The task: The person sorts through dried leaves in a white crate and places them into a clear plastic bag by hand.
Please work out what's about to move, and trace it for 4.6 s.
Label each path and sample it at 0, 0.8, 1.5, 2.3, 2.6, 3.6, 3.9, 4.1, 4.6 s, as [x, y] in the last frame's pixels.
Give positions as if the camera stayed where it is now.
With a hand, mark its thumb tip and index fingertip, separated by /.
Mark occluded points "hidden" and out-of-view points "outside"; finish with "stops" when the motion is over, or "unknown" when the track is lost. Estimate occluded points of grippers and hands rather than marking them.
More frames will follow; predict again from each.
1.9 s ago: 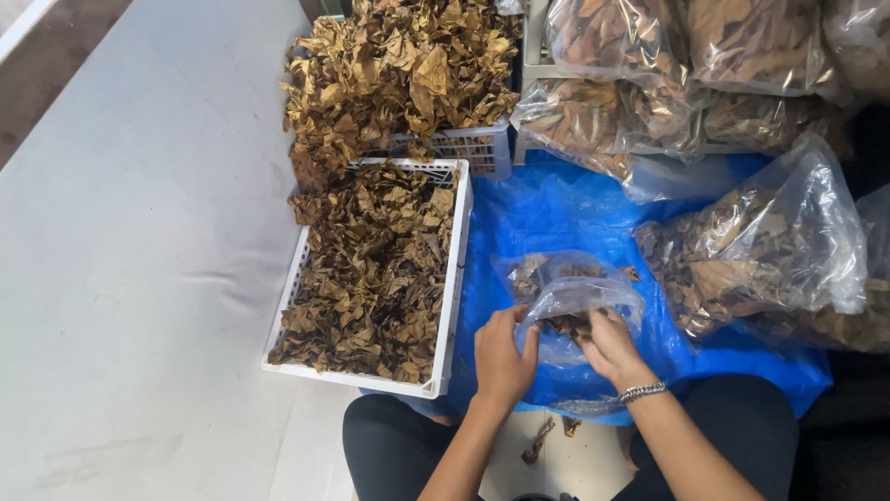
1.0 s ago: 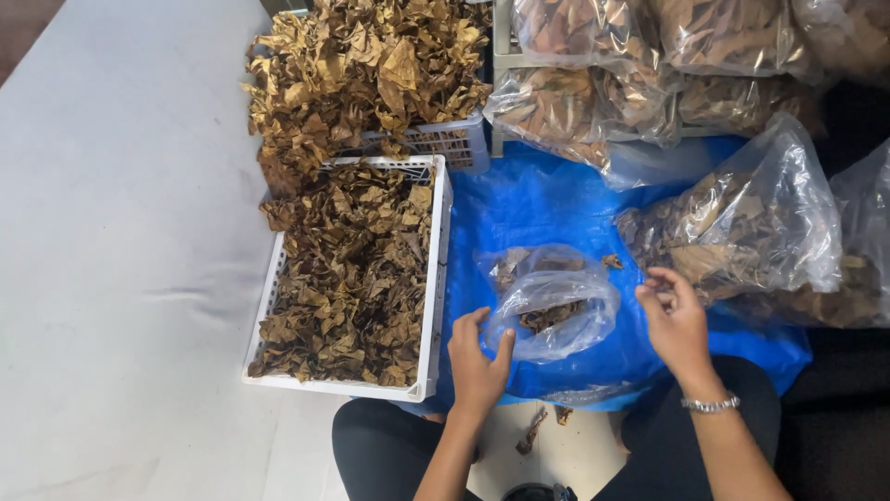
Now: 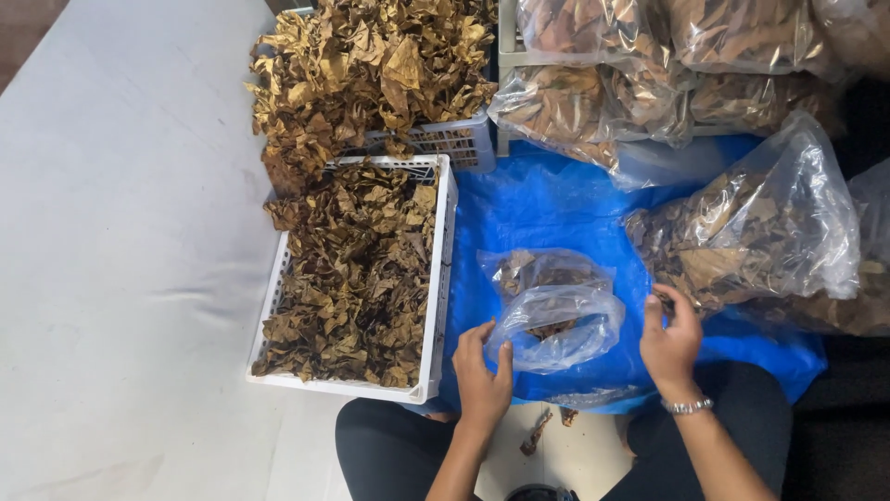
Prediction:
small clear plastic bag: [553, 309] [554, 286] [557, 272] [548, 271] [554, 265] [546, 231] [549, 224] [545, 235] [531, 286]
left hand: [506, 342]/[495, 321] [504, 302]/[509, 296] [507, 268]/[511, 259] [483, 244]/[490, 241] [490, 240]/[488, 231] [567, 310]/[544, 275] [562, 304]/[554, 273] [551, 316]/[546, 294] [542, 342]/[522, 316]
right hand: [650, 300]/[649, 290] [508, 302]/[517, 280] [502, 288]/[517, 273] [532, 334]/[541, 299] [569, 300]/[570, 294] [567, 217]/[564, 214] [567, 228]/[562, 228] [576, 253]/[560, 237] [569, 334]/[541, 299]

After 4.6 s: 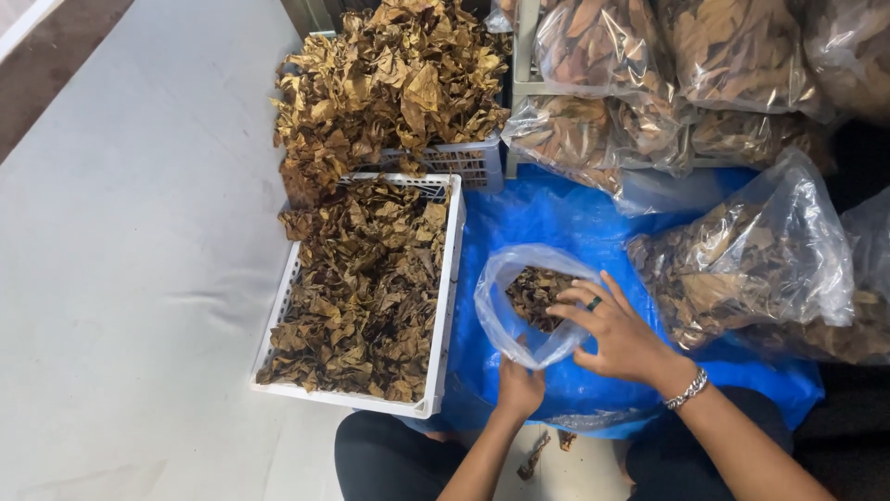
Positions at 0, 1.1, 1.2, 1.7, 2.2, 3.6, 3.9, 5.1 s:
small clear plastic bag: [535, 302] [522, 337] stops
handful of yellow-brown dried leaves: hidden hidden hidden hidden hidden hidden [330, 251] [367, 215]
left hand: [544, 360]/[524, 333] [497, 446]/[488, 414] [481, 447]/[478, 425] [378, 390]/[372, 373] [362, 334]/[345, 322] [362, 331]/[345, 317] stops
right hand: [572, 350]/[546, 314] [603, 415]/[636, 374] [602, 415]/[649, 370] [451, 397]/[442, 353] [379, 332]/[377, 291] [323, 265]/[318, 238] [334, 261]/[325, 244] [365, 221]/[382, 205]

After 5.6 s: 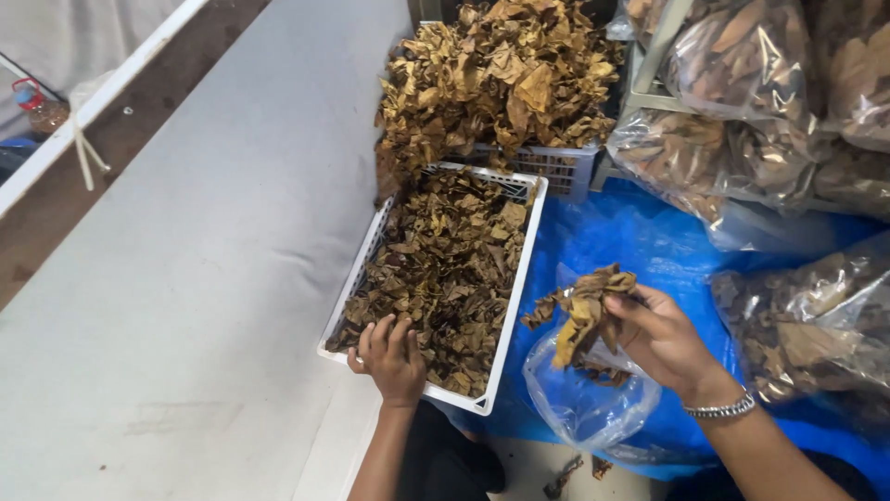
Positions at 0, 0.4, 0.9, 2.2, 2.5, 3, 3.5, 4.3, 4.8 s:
small clear plastic bag: [592, 383] [592, 383] [622, 361] [659, 360] [662, 368] [662, 365] [634, 350] [638, 302] [648, 300]
handful of yellow-brown dried leaves: [584, 312] [632, 431] [601, 388] [613, 349] [611, 345] [611, 353] hidden hidden hidden
left hand: [413, 332]/[406, 321] [518, 385]/[489, 355] [548, 356]/[552, 348] [606, 327]/[620, 332] [597, 320]/[608, 324] [620, 340]/[604, 315] [614, 389]/[601, 384] [597, 324]/[602, 335] [608, 331]/[594, 315]
right hand: [605, 294]/[591, 291] [659, 416]/[637, 396] [613, 386]/[608, 377] [600, 322]/[616, 318] [604, 342]/[623, 344] [613, 354]/[622, 335] [603, 307]/[599, 303] [623, 309]/[624, 307] [631, 303]/[635, 301]

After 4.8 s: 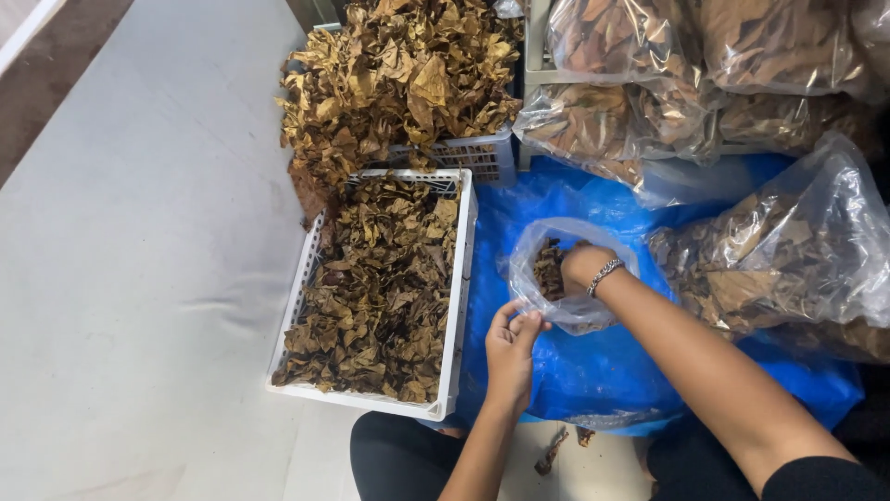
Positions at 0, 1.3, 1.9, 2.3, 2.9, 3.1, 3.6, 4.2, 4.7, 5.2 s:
small clear plastic bag: [570, 277] [563, 304] [579, 283] [603, 280] [606, 285] [604, 286] [571, 280] [569, 288] stops
left hand: [539, 314]/[528, 300] [522, 340]/[513, 330] [528, 283]/[535, 291] [547, 294]/[539, 284] [580, 350]/[541, 312] [577, 350]/[545, 313] [552, 350]/[513, 314] [531, 387]/[508, 354] [377, 378]/[367, 359] [368, 324]/[348, 297]
right hand: [573, 276]/[578, 273] [619, 320]/[646, 286] [645, 252]/[645, 243] [649, 231]/[649, 226] [673, 318]/[687, 308] [651, 313]/[666, 305] [635, 297]/[650, 287] [656, 365]/[684, 342] [471, 428]/[483, 373] [370, 330]/[374, 260]

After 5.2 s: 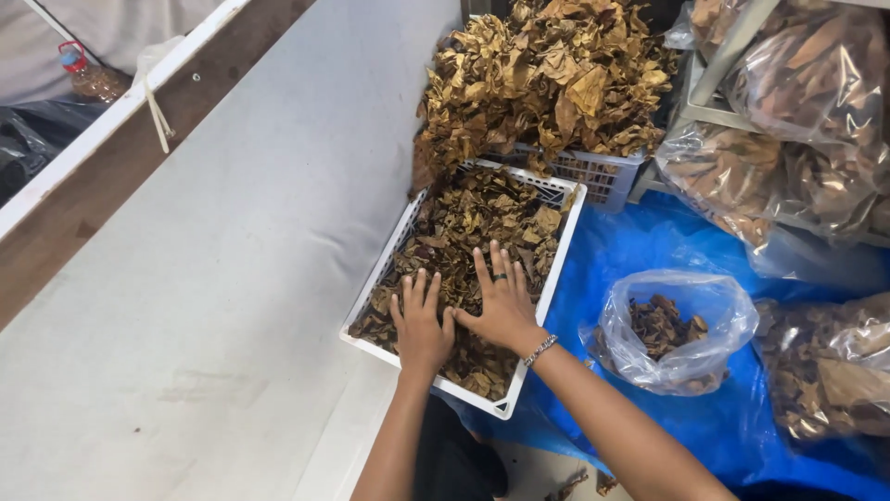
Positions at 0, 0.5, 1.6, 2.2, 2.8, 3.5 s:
handful of brown dried leaves: hidden hidden [473, 233] [517, 213] [638, 225] [677, 311]
right hand: [453, 313]/[475, 248] [439, 289]/[437, 247] [464, 243]/[474, 217] [511, 218]/[516, 200] [633, 231]/[630, 209] [689, 324]/[669, 282]

